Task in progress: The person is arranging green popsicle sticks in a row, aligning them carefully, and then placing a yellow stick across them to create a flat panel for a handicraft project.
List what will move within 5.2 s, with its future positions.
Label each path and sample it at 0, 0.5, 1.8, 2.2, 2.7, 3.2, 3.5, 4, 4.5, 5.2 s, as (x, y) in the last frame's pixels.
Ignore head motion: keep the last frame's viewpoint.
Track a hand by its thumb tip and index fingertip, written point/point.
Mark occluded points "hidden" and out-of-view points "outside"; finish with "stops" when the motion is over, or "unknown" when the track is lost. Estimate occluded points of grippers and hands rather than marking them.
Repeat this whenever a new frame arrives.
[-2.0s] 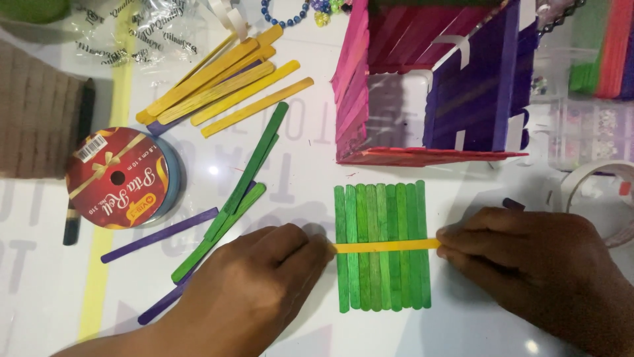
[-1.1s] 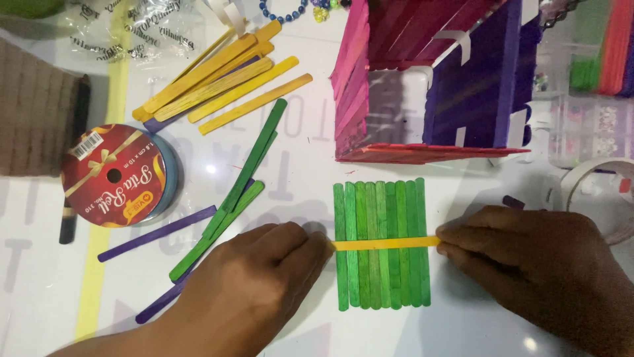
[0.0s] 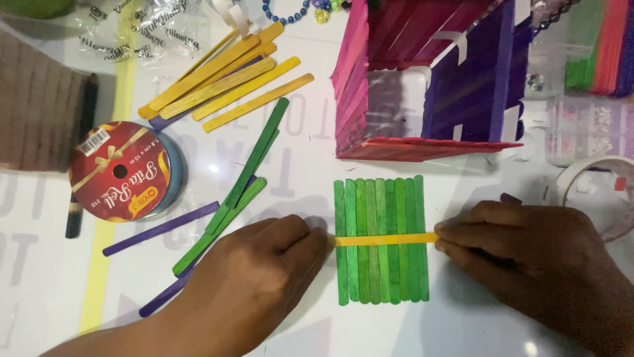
left hand: (316, 248)/(321, 241) (319, 250)/(325, 236) (316, 250)/(322, 242) (325, 241)/(326, 236) (312, 248)/(342, 233) (356, 295)/(364, 242) (436, 328)/(418, 234) (448, 320)/(418, 238) (424, 291)/(416, 235) (427, 298)/(417, 238)
right hand: (450, 250)/(437, 237) (452, 249)/(440, 241) (451, 246)/(439, 238) (449, 247)/(436, 236) (449, 243)/(440, 241) (448, 244)/(438, 239) (448, 244)/(437, 235) (446, 244)/(440, 235) (494, 234)/(488, 206) (569, 312)/(552, 283)

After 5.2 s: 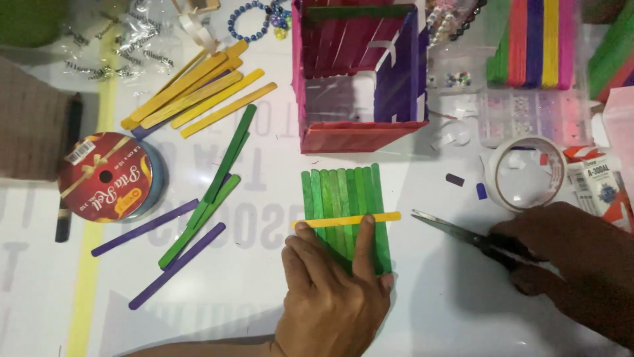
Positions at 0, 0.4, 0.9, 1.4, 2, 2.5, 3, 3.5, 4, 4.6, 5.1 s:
left hand: (388, 269)/(372, 215) (400, 270)/(368, 211) (398, 272)/(370, 212) (384, 263)/(368, 211) (301, 252)/(312, 222) (254, 252)/(297, 227) (279, 248)/(283, 245) (384, 293)/(344, 220) (410, 317)/(349, 215) (412, 316)/(351, 221) (413, 326)/(354, 223)
right hand: (522, 278)/(506, 255) (532, 265)/(504, 219) (523, 265)/(504, 213) (393, 211)/(374, 208) (381, 208)/(379, 212) (383, 209)/(386, 213) (384, 210)/(383, 212) (383, 210)/(389, 211) (380, 211)/(388, 207) (512, 255)/(513, 246) (529, 270)/(506, 242)

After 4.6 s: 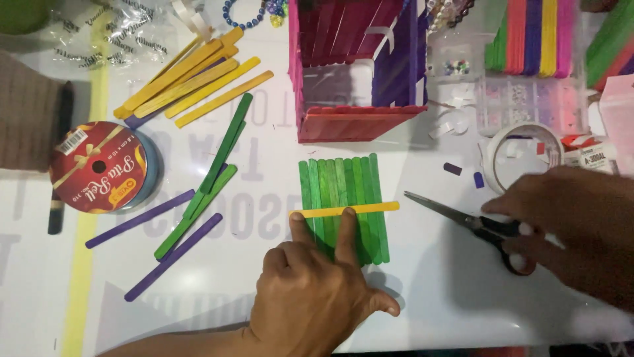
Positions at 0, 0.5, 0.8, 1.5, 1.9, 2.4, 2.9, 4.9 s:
black and red scissors: (473, 223) (482, 227) (493, 240) (512, 252) (529, 244) (490, 218) (510, 196) hidden
left hand: (411, 307)/(350, 212) (412, 317)/(353, 214) (410, 312)/(352, 214) (408, 319)/(353, 213) (402, 312)/(352, 213) (403, 315)/(351, 212) (412, 327)/(353, 208) (400, 321)/(352, 209)
right hand: (510, 246)/(511, 237) (527, 260)/(504, 233) (530, 273)/(518, 242) (541, 284)/(535, 269) (537, 293)/(556, 289) (508, 269)/(498, 209) (535, 216)/(527, 196) unknown

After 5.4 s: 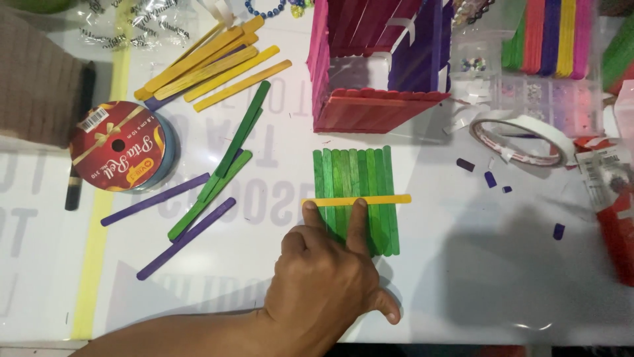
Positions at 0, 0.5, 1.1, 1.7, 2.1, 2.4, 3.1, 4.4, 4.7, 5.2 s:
black and red scissors: hidden (588, 199) (385, 190) (373, 186) (370, 186) (368, 187) (398, 188) (440, 188) (395, 192) (374, 188)
green popsicle stick: (391, 200) (391, 200) (391, 200) (391, 200) (391, 200) (391, 200) (391, 200) (406, 209) stops
green popsicle stick: (383, 202) (383, 202) (383, 202) (383, 202) (383, 202) (383, 202) (383, 202) (398, 209) stops
green popsicle stick: (374, 202) (374, 202) (374, 202) (374, 202) (374, 202) (374, 202) (374, 202) (391, 206) stops
left hand: (408, 318)/(365, 200) (406, 318)/(364, 201) (419, 317)/(358, 201) (416, 301)/(359, 204) (416, 307)/(358, 203) (414, 313)/(359, 203) (415, 282)/(359, 203) (420, 324)/(365, 203) (414, 330)/(363, 202) (415, 330)/(360, 203)

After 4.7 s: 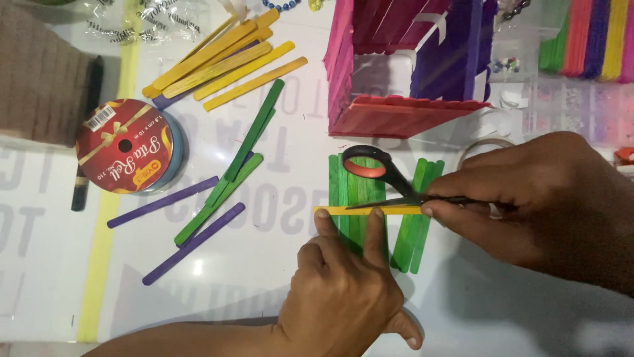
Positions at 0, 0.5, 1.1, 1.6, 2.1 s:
yellow popsicle stick: (372, 210) (372, 211) (374, 211) (386, 212) (364, 205)
black and red scissors: (416, 199) (394, 195) (466, 199) (620, 191) (563, 181)
green popsicle stick: (334, 211) (334, 211) (334, 211) (338, 213) (326, 229)
left hand: (428, 343)/(380, 208) (429, 343)/(376, 209) (423, 344)/(379, 209) (326, 234)/(338, 240) (294, 222)/(302, 232)
right hand: (433, 208)/(432, 202) (413, 207)/(427, 214) (482, 204)/(497, 224) (613, 205)/(616, 198) (570, 201)/(597, 169)

